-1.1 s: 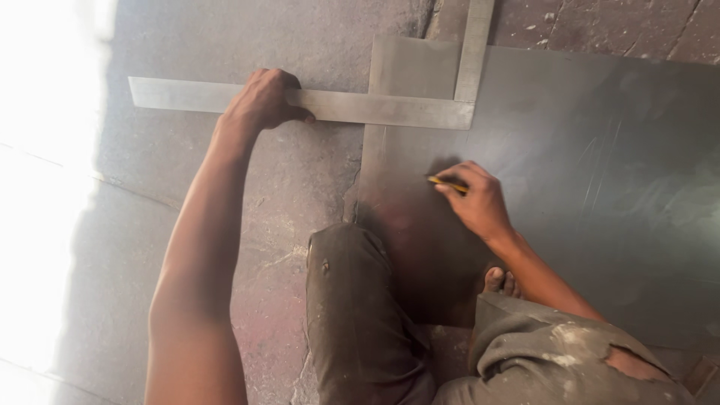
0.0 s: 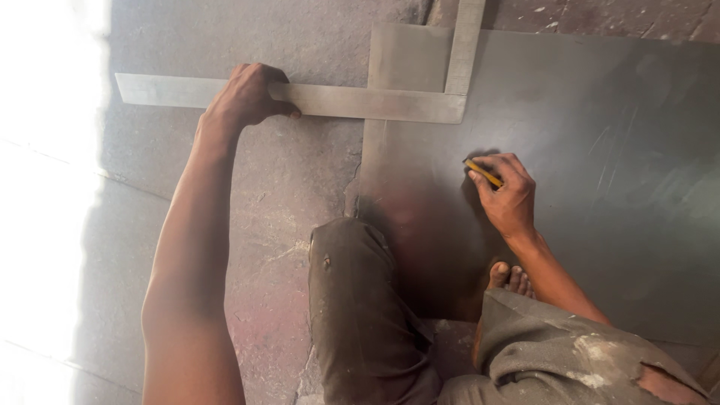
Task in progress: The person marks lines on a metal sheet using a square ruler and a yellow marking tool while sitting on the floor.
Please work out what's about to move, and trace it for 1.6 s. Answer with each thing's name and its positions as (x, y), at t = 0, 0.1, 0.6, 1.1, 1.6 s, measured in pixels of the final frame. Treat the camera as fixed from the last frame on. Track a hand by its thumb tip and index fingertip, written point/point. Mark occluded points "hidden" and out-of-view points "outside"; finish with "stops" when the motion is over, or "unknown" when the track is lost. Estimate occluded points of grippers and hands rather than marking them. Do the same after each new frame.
yellow marking tool: (483, 172) (485, 170) (479, 164) (477, 137) (473, 136)
right hand: (470, 172)/(474, 163) (472, 169)/(478, 158) (468, 163)/(472, 152) (468, 137)/(474, 125) (464, 135)/(467, 128)

